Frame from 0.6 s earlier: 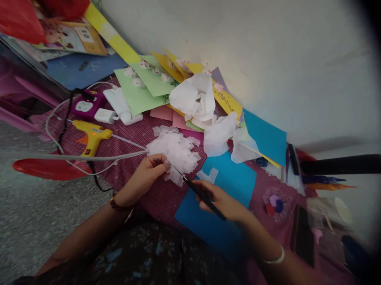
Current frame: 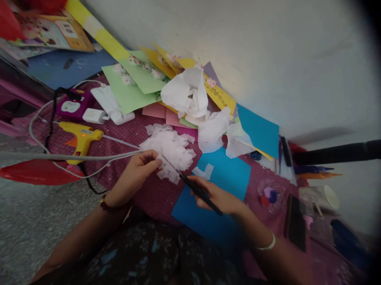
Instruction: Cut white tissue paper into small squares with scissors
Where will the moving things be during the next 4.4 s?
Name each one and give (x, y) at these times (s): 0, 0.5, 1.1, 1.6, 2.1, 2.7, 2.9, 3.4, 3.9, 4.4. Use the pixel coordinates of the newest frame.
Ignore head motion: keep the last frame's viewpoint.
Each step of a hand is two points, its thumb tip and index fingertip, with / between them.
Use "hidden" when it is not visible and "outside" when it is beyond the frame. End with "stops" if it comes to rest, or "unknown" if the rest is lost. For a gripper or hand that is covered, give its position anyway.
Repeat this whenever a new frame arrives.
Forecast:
black-handled scissors: (193, 186) (211, 186) (241, 191) (248, 193) (226, 205) (198, 194) (196, 188) (198, 188) (195, 189) (197, 185)
bent white tissue strip: (204, 173) (204, 173) (204, 173) (210, 171) (191, 171) (169, 169) (168, 166) (162, 159) (168, 166) (164, 166)
left hand: (164, 161)/(160, 165) (167, 159)/(169, 142) (180, 158)/(185, 146) (210, 180)/(208, 179) (199, 178)/(184, 179) (171, 171)/(160, 176) (168, 168)/(158, 173) (164, 162)/(160, 167) (171, 170)/(167, 172) (165, 168)/(161, 171)
right hand: (192, 204)/(183, 183) (230, 205)/(202, 191) (258, 207)/(227, 194) (261, 208)/(234, 193) (242, 231)/(217, 201) (203, 214)/(191, 189) (199, 205)/(189, 188) (207, 206)/(190, 185) (195, 205)/(189, 181) (197, 201)/(190, 180)

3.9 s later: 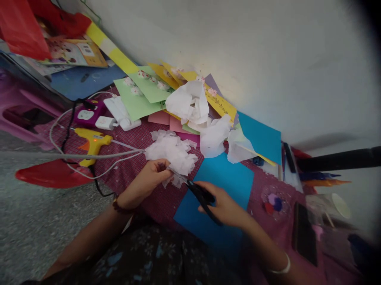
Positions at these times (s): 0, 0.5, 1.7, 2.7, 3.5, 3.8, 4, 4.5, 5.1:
black-handled scissors: (198, 192) (199, 189) (199, 187) (198, 194) (193, 194) (195, 186) (201, 184) (217, 193) (232, 182)
bent white tissue strip: (171, 169) (168, 169) (170, 172) (161, 163) (168, 168) (162, 164) hidden hidden hidden
left hand: (175, 173)/(170, 175) (169, 171)/(165, 173) (171, 175)/(168, 179) (160, 162)/(158, 171) (167, 170)/(161, 178) (162, 165)/(157, 173) (161, 160)/(156, 168) (172, 149)/(168, 153) (181, 164)/(182, 163)
right hand: (197, 209)/(192, 184) (199, 204)/(193, 184) (197, 201)/(194, 184) (199, 211)/(190, 189) (192, 209)/(186, 187) (204, 202)/(189, 186) (212, 199)/(195, 184) (227, 205)/(209, 192) (239, 191)/(220, 184)

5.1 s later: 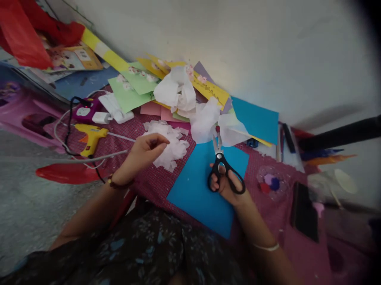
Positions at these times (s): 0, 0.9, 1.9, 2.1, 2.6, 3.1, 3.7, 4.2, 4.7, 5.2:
black-handled scissors: (221, 162) (230, 184) (222, 158) (222, 158) (236, 180) (305, 170) (265, 123) (269, 131) stops
white tissue sheet: (233, 131) (233, 131) (233, 131) (233, 131) (233, 131) (233, 131) (233, 131) (231, 127) (247, 147) (234, 169)
left hand: (166, 145)/(168, 144) (187, 180)/(188, 170) (149, 181)/(167, 186) (153, 182)/(166, 185) (167, 186)/(174, 186) (228, 184)/(234, 176) (224, 182)/(231, 179) (224, 180)/(229, 180) (226, 181)/(237, 165) (223, 160)/(223, 157)
right hand: (227, 169)/(211, 166) (225, 180)/(213, 173) (233, 167)/(216, 164) (233, 168)/(215, 164) (235, 178)/(221, 168) (281, 160)/(276, 158) (262, 124)/(266, 120) (234, 117)/(235, 116) (257, 150)/(255, 144) (250, 187)/(242, 170)

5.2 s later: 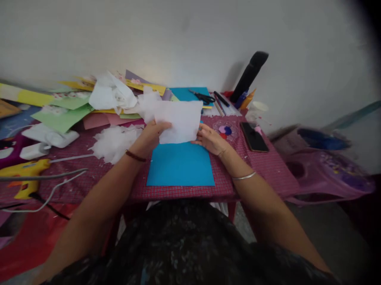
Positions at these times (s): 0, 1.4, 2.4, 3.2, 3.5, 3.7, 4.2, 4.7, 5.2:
white tissue sheet: (179, 121) (181, 148) (181, 136) (182, 136) (184, 140) (183, 138) (186, 129) (185, 128) (179, 133)
left hand: (173, 124)/(173, 123) (172, 130)/(176, 130) (179, 138)/(180, 140) (176, 136)/(175, 133) (173, 133)/(171, 131) (163, 122)/(171, 125) (158, 119)/(171, 120) (177, 133)/(179, 130) (172, 127)/(182, 130)
right hand: (200, 132)/(193, 126) (187, 128)/(187, 134) (186, 133)/(187, 135) (188, 135)/(189, 135) (190, 134)/(192, 135) (192, 134)/(192, 134) (195, 132)/(196, 128) (196, 133)/(194, 129) (193, 137)/(190, 135)

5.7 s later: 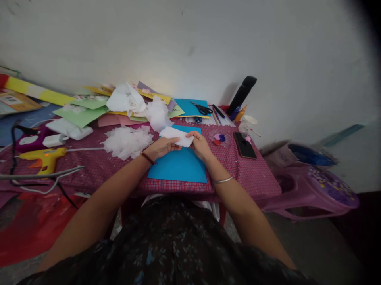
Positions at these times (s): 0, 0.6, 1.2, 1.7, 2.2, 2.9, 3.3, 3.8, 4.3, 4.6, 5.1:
black-handled scissors: (201, 108) (201, 108) (201, 108) (201, 108) (201, 109) (207, 105) (202, 113) (191, 133) (192, 133) (191, 137) (190, 140)
white tissue sheet: (177, 136) (175, 136) (176, 133) (172, 132) (172, 135) (163, 129) (157, 126) (160, 129) (160, 128) (166, 136) (170, 136)
left hand: (180, 139)/(182, 135) (179, 137)/(179, 133) (179, 137)/(177, 132) (170, 134)/(164, 132) (171, 133)/(172, 135) (166, 129)/(166, 129) (160, 126)/(161, 123) (163, 128)/(163, 125) (167, 130)/(162, 132) (169, 134)/(170, 130) (172, 140)/(171, 138)
right hand: (189, 139)/(188, 137) (187, 140)/(186, 134) (185, 141)/(186, 138) (201, 115)/(201, 113) (202, 112)/(204, 110) (205, 107)/(208, 104) (197, 125)/(198, 112) (189, 139)/(190, 129) (190, 138)/(191, 129) (193, 142)/(192, 132) (191, 134)/(189, 125)

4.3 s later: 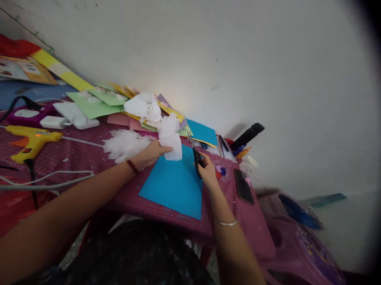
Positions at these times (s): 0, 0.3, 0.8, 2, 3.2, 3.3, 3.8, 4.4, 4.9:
black-handled scissors: (197, 158) (194, 161) (195, 165) stops
white tissue sheet: (171, 146) (173, 154) (177, 155) (190, 157) (178, 179) (176, 176) (173, 177) (172, 178) (171, 180)
left hand: (178, 150)/(172, 150) (177, 154)/(178, 149) (177, 160)/(177, 157) (179, 150)/(180, 146) (182, 148)/(179, 159) (181, 149)/(177, 157) (154, 187)/(168, 180) (159, 175)/(158, 168) (156, 179)/(158, 170)
right hand: (194, 162)/(197, 153) (195, 167)/(196, 156) (197, 160)/(198, 151) (204, 158)/(203, 153) (196, 201)/(191, 199) (193, 200)/(188, 197) (187, 198)/(184, 198) (186, 188)/(188, 179) (186, 191)/(181, 191)

